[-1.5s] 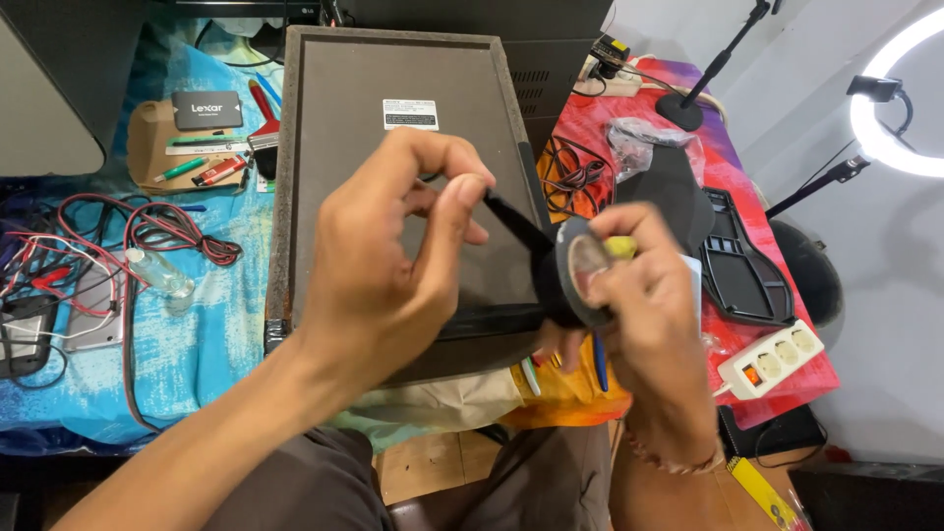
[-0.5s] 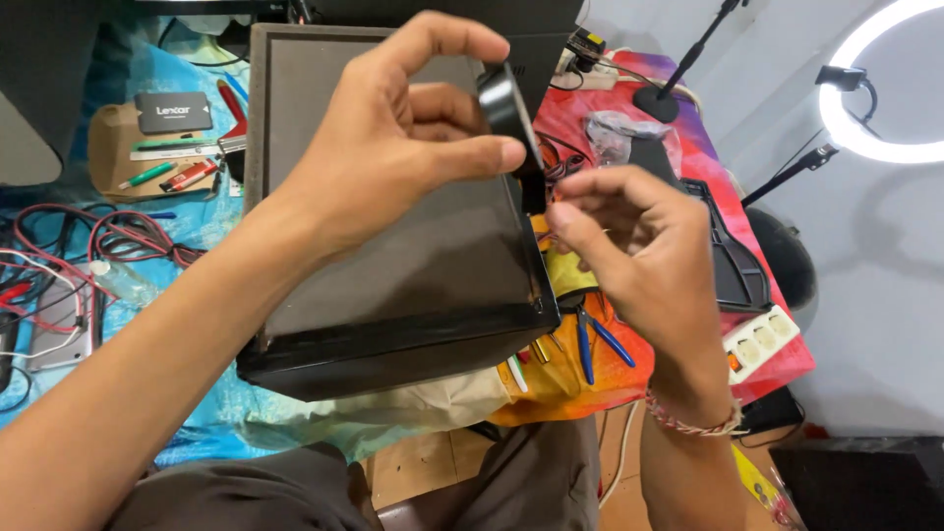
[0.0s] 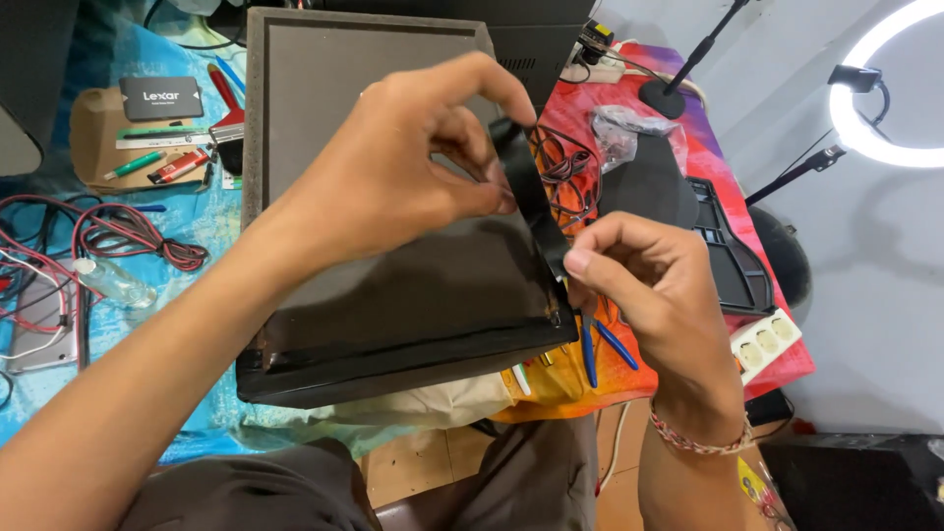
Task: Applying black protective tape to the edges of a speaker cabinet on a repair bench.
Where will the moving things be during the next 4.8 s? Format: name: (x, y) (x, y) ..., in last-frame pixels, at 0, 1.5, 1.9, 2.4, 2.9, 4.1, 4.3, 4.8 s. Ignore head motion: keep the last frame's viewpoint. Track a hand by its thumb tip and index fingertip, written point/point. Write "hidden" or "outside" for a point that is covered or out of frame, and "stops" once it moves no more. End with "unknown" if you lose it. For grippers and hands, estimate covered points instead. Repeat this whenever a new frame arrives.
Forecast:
black tape roll: (516, 165) (508, 194) (513, 195) (519, 183) (507, 205) (505, 351) (515, 352) (739, 357)
left hand: (504, 209)/(522, 129) (474, 150)/(519, 141) (468, 151)/(512, 137) (488, 125)/(504, 124) (484, 182)/(496, 165) (572, 388)/(593, 334) (580, 386)/(604, 317) (802, 374)/(792, 302)
right hand: (567, 255)/(573, 276) (557, 306)/(570, 332) (558, 303)/(568, 325) (619, 341)/(598, 301) (615, 295)/(613, 313) (592, 257)/(605, 277) (603, 259)/(611, 280) (819, 258)/(794, 234)

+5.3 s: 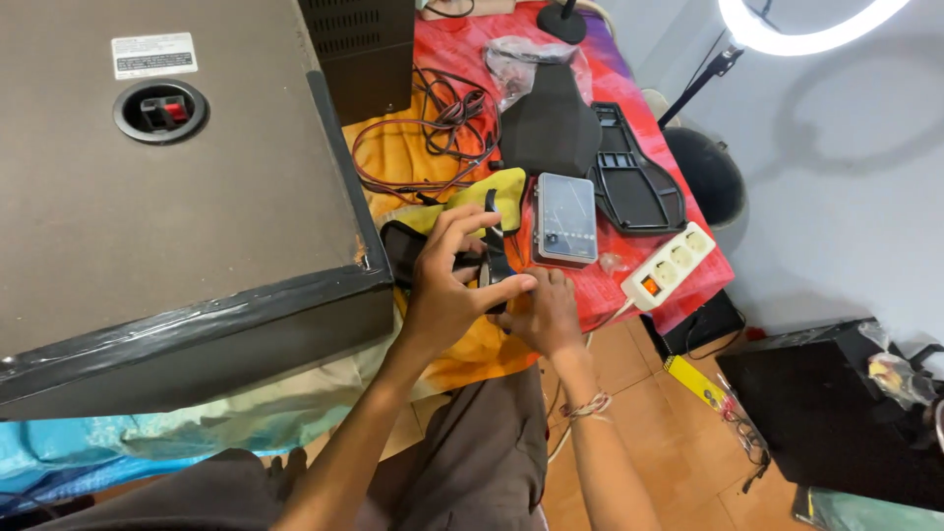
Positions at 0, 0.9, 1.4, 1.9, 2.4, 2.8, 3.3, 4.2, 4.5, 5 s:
black tape roll: (494, 273) (498, 289) (496, 292) (495, 292) (490, 292) (495, 295) (499, 298) (505, 306) stops
left hand: (529, 285)/(495, 218) (531, 312)/(519, 240) (528, 315)/(517, 239) (529, 313)/(514, 239) (519, 307)/(506, 234) (526, 312)/(513, 237) (530, 316)/(518, 239) (538, 329)/(530, 245) stops
right hand: (496, 325)/(522, 277) (531, 318)/(534, 287) (540, 295)/(550, 292) (533, 307)/(597, 310) (553, 282)/(543, 253) (549, 295)/(547, 291) (556, 294)/(562, 299) stops

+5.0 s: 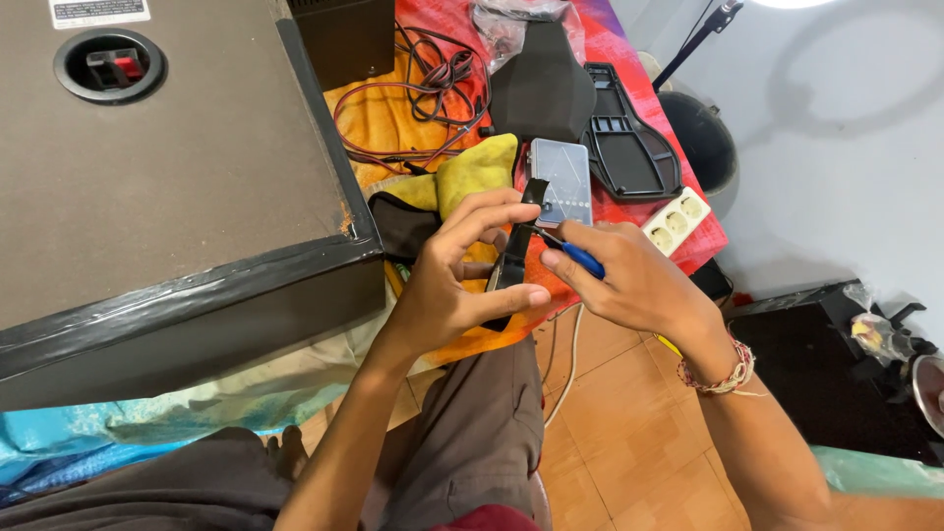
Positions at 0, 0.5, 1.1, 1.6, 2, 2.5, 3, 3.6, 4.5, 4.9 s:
black tape roll: (507, 274) (510, 275) (510, 280) (512, 283) (517, 281) (514, 269) (511, 276) (502, 270) (459, 263) (459, 263)
blue-handled cutters: (571, 254) (570, 255) (568, 261) (568, 260) (561, 265) (528, 266) (501, 266) stops
short piece of black tape: hidden hidden hidden hidden (544, 205) (533, 198) (528, 193) (561, 182) (504, 169) (359, 204)
left hand: (543, 300)/(535, 212) (544, 299)/(536, 210) (547, 310)/(539, 217) (549, 317)/(543, 222) (555, 312)/(546, 218) (548, 298)/(535, 210) (546, 305)/(531, 209) (535, 289)/(511, 219) (499, 385)/(518, 369) (167, 273)/(137, 220)
right hand: (551, 259)/(559, 259) (553, 261)/(557, 259) (542, 263)/(554, 268) (544, 266)/(556, 272) (534, 260)/(544, 276) (524, 293)/(525, 256) (554, 195)/(536, 187) (583, 165)/(575, 177) (537, 170)/(538, 168) (369, 190)/(374, 176)

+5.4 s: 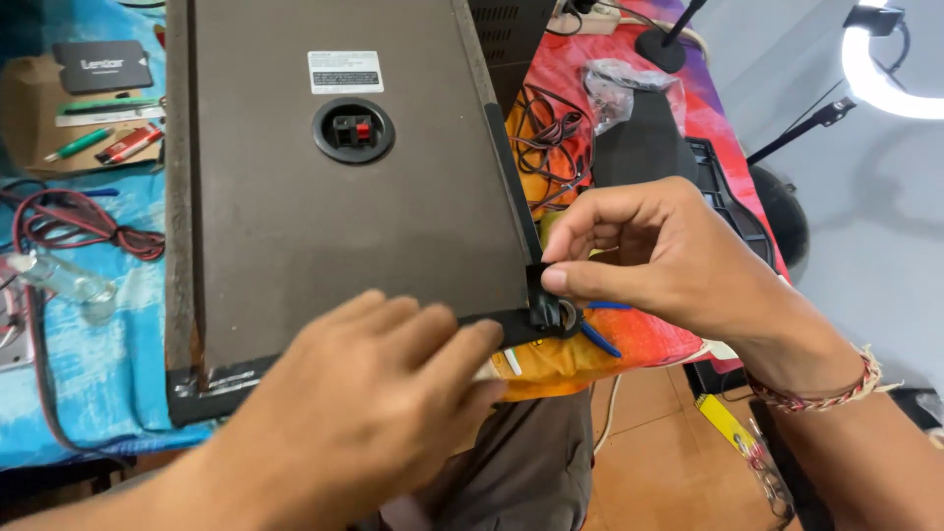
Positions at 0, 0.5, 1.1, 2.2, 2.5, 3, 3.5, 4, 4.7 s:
left hand: (499, 375)/(489, 342) (498, 385)/(489, 324) (496, 382)/(497, 309) (499, 387)/(518, 320) (503, 383)/(517, 321) (505, 385)/(517, 319) (504, 388)/(521, 316) (522, 377)/(519, 316) (540, 367)/(529, 310)

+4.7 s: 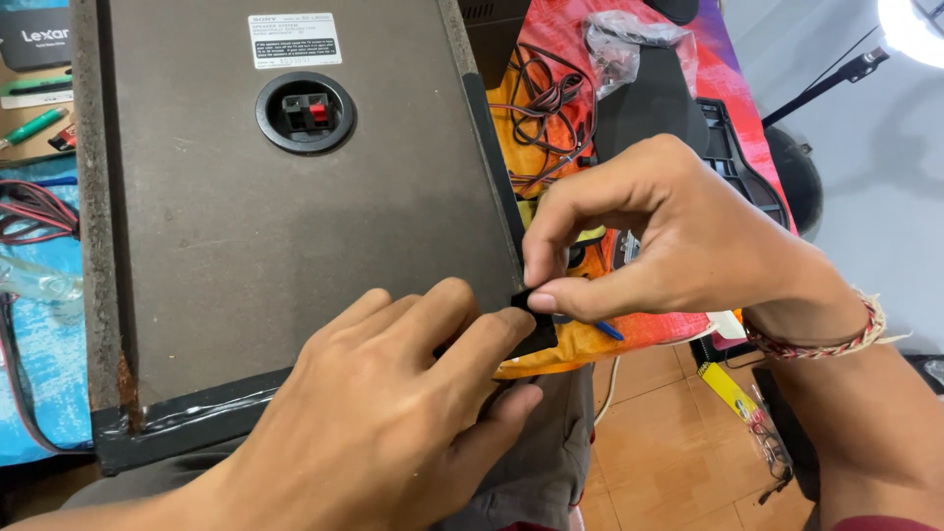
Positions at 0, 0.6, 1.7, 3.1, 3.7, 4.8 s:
short piece of black tape: (531, 313) (528, 309) (522, 302) (521, 295) (529, 296) (534, 293)
left hand: (533, 388)/(519, 326) (532, 381)/(511, 339) (535, 378)/(504, 325) (495, 324)/(496, 267) (499, 280)/(498, 284) (509, 267)/(524, 278)
right hand: (530, 301)/(541, 287) (526, 295)/(533, 281) (549, 271)/(554, 255) (545, 340)/(547, 322) (558, 334)/(553, 326) (549, 332)/(526, 315)

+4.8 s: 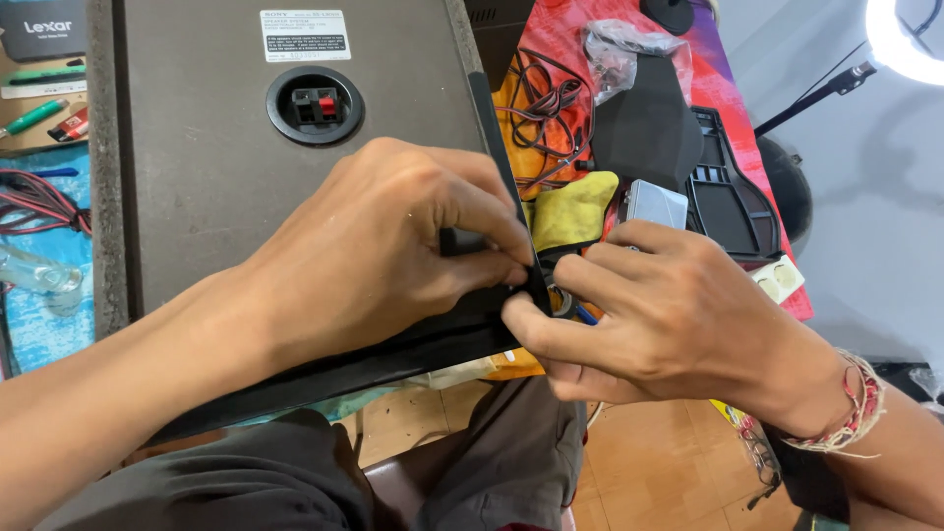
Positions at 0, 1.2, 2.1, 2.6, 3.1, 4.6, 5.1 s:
left hand: (510, 261)/(524, 273) (508, 262)/(519, 262) (489, 229)/(497, 228) (533, 385)/(503, 301) (531, 380)/(508, 329) (517, 365)/(516, 299) (515, 359)/(502, 291)
right hand: (548, 326)/(525, 310) (531, 346)/(516, 312) (517, 346)/(513, 261) (569, 337)/(556, 270) (572, 309)/(550, 314) (570, 312)/(543, 318) (568, 316)/(537, 295)

